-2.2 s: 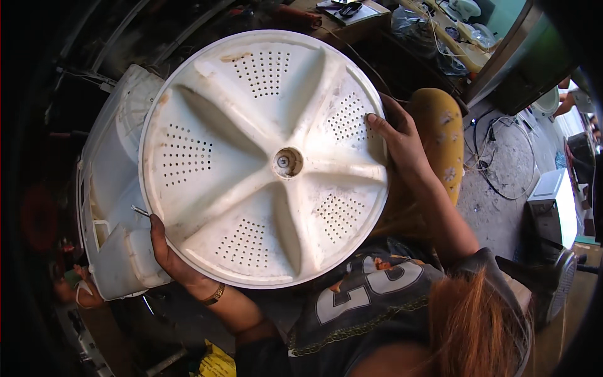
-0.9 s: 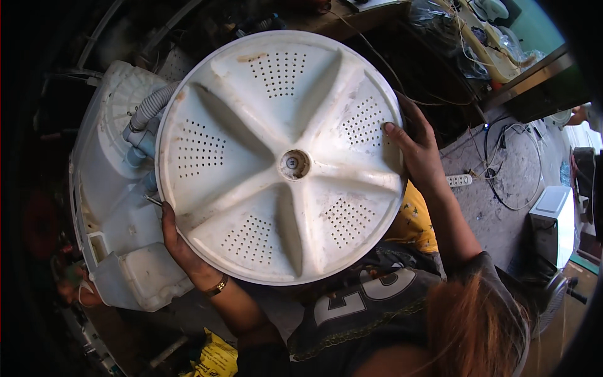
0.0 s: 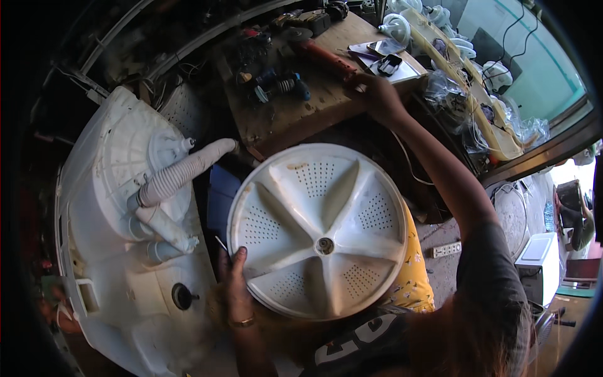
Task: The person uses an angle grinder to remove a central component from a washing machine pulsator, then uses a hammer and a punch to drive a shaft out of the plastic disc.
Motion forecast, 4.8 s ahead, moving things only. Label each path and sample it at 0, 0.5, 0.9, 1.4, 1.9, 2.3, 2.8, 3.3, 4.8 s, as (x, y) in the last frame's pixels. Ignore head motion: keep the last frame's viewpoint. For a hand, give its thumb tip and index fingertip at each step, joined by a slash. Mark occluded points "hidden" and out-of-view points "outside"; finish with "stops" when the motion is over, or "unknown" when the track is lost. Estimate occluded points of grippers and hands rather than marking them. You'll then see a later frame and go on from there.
white plastic pulsator disc: (319, 236) (322, 214) (316, 211) (315, 212) (319, 217) (320, 218) (321, 216) (320, 216) (295, 198)
thin metal rod tool with black socket: (222, 244) (232, 221) (227, 217) (211, 226) (216, 236) (220, 236) (222, 233) (219, 236) hidden
black nozzle bottle: hidden hidden hidden (376, 182) (365, 212) (357, 214) (358, 211) (364, 216) (472, 140)
left hand: (241, 250)/(232, 239) (246, 221)/(244, 220) (241, 216)/(241, 216) (230, 225)/(227, 216) (233, 236)/(232, 225) (238, 236)/(236, 226) (240, 234)/(237, 224) (237, 235)/(234, 225) (222, 239)/(231, 230)
right hand: (349, 92)/(346, 85) (273, 84)/(270, 81) (286, 84)/(280, 42) (395, 197)/(380, 163) (381, 215)/(369, 198) (372, 212)/(364, 200) (377, 211)/(363, 198) (380, 216)/(369, 201) (478, 153)/(477, 152)

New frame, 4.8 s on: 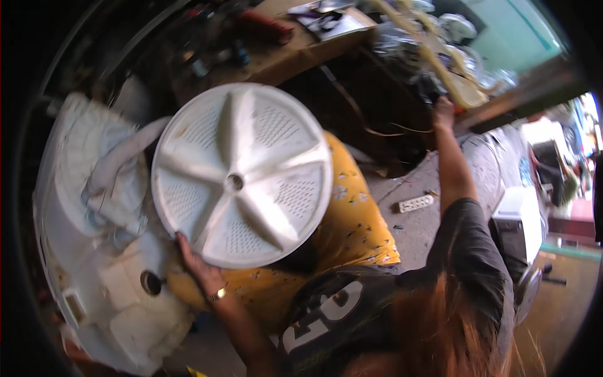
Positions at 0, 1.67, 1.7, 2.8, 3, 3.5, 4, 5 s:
white plastic pulsator disc: (240, 177) (238, 161) (239, 161) (275, 203) (279, 213) (282, 221) (255, 189) (264, 172)
thin metal rod tool with black socket: hidden (147, 243) (146, 242) (237, 300) (232, 311) (234, 326) (193, 194) hidden
left hand: (177, 235)/(186, 223) (162, 240)/(153, 222) (162, 240)/(153, 221) (263, 291)/(268, 293) (261, 303)/(268, 306) (264, 319)/(273, 319) (209, 195)/(203, 186) (223, 161)/(219, 152)
right hand: (439, 103)/(438, 102) (327, 87)/(331, 74) (315, 81)/(322, 68) (353, 147)/(324, 125) (355, 156)/(327, 137) (364, 164)/(336, 143) (308, 153)/(305, 147) (490, 215)/(490, 206)

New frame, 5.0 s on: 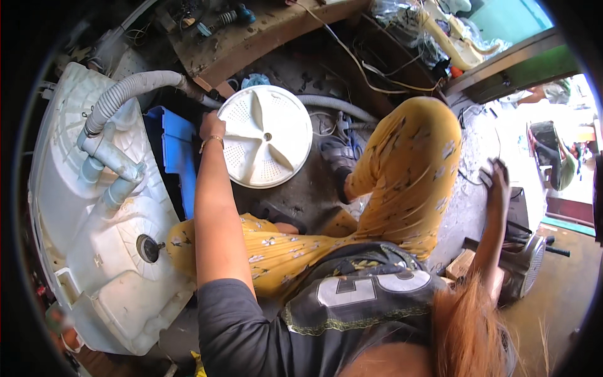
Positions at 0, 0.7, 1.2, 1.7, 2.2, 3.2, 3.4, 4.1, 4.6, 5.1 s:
white plastic pulsator disc: (264, 137) (259, 135) (259, 123) stops
thin metal rod tool with black socket: hidden (214, 120) hidden hidden hidden (143, 206) (143, 214) (191, 176) (193, 183) (186, 185)
left hand: (223, 123)/(218, 114) (221, 125)/(210, 116) (276, 141)/(276, 137) (487, 276)/(502, 243) (500, 262)/(510, 240) (154, 209)/(152, 209) (155, 216)/(154, 212) (193, 188)/(191, 180) (196, 191)/(196, 181) (186, 195)/(189, 186)
right hand: (497, 166)/(495, 159) (379, 167)/(380, 163) (373, 161)/(374, 155) (380, 194)/(381, 187) (391, 205)/(391, 201) (337, 153)/(336, 141) (364, 167)/(363, 155) (331, 136)/(334, 136) (261, 55)/(262, 55) (260, 59)/(261, 58)

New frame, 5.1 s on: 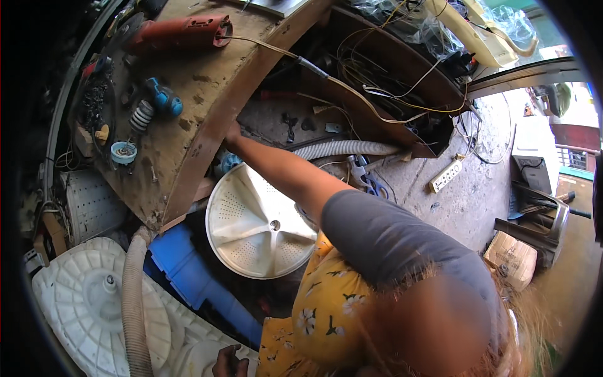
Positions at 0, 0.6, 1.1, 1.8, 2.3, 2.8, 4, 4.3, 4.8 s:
thin metal rod tool with black socket: (236, 350) (230, 352) (228, 345) (222, 351) (215, 357) (216, 351) (225, 339) (227, 335) (227, 245)
metal bowl of parts: hidden (219, 145) (229, 129) (222, 134) hidden hidden hidden hidden hidden
left hand: (243, 360)/(238, 348) (242, 363)/(236, 349) (241, 353)/(233, 342) (232, 359)/(227, 348) (226, 362)/(219, 351) (226, 356)/(222, 348) (230, 352)/(221, 341) (234, 339)/(214, 320) (248, 242)/(241, 228)
right hand: (213, 119)/(213, 115) (227, 150)/(238, 141) (188, 147)/(177, 130) (201, 145)/(210, 141) (247, 113)/(244, 102) (250, 102)/(244, 93) (365, 192)/(361, 178) (378, 192)/(373, 175) (378, 154)/(368, 145)

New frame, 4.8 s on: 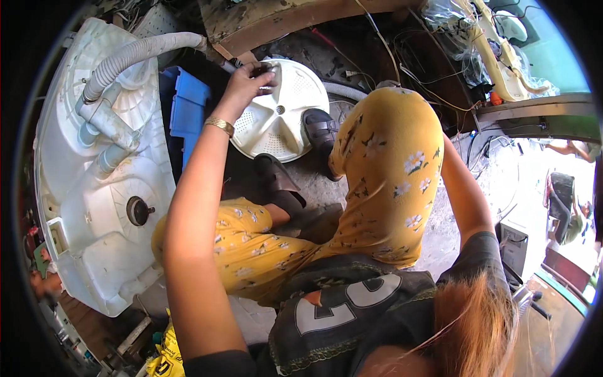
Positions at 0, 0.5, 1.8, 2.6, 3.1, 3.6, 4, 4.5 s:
thin metal rod tool with black socket: (256, 70) (260, 89) (282, 78) (281, 83) (295, 90) (315, 56) hidden hidden
claw hammer: hidden (357, 84) (332, 81) (340, 83) (338, 79) (348, 85) (360, 90) (353, 95)
small metal punch: hidden hidden hidden (253, 84) (262, 94) (267, 102) (267, 99) (274, 104)
left hand: (272, 75)/(273, 70) (266, 95)/(266, 86) (274, 74)/(277, 76) (245, 86)/(248, 81) (295, 102)/(287, 84) (268, 99)/(269, 98) (271, 101)/(272, 99) (275, 105)/(278, 103)
right hand: (392, 100)/(388, 96) (354, 86)/(355, 79) (302, 73)/(304, 63) (313, 85)/(316, 79) (317, 84)/(318, 72) (311, 76)/(317, 65) (331, 75)/(337, 66) (325, 83)/(330, 79)

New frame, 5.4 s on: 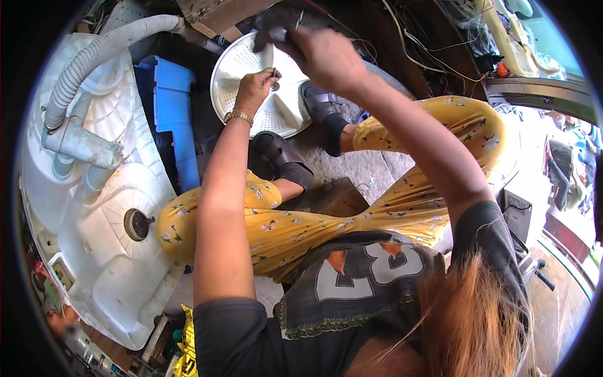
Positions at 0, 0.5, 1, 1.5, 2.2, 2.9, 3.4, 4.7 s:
thin metal rod tool with black socket: (279, 35) (327, 9) (334, 26) (305, 39) (322, 39) (341, 35) (318, 46) (225, 27)
claw hammer: (297, 40) (337, 25) (339, 34) (315, 46) (329, 47) (349, 44) (328, 51) (235, 29)
left hand: (276, 77)/(279, 74) (273, 75)/(276, 74) (276, 77)/(279, 75) (276, 80)/(278, 76) (283, 83)/(283, 81) (281, 74)/(281, 71) (279, 76)/(278, 74) (263, 82)/(264, 80)
right hand: (280, 49)/(294, 47) (316, 24)/(327, 22) (328, 37)/(336, 38) (303, 52)/(314, 50) (320, 51)/(329, 50) (333, 45)/(339, 45) (315, 58)/(325, 56) (226, 45)/(237, 34)

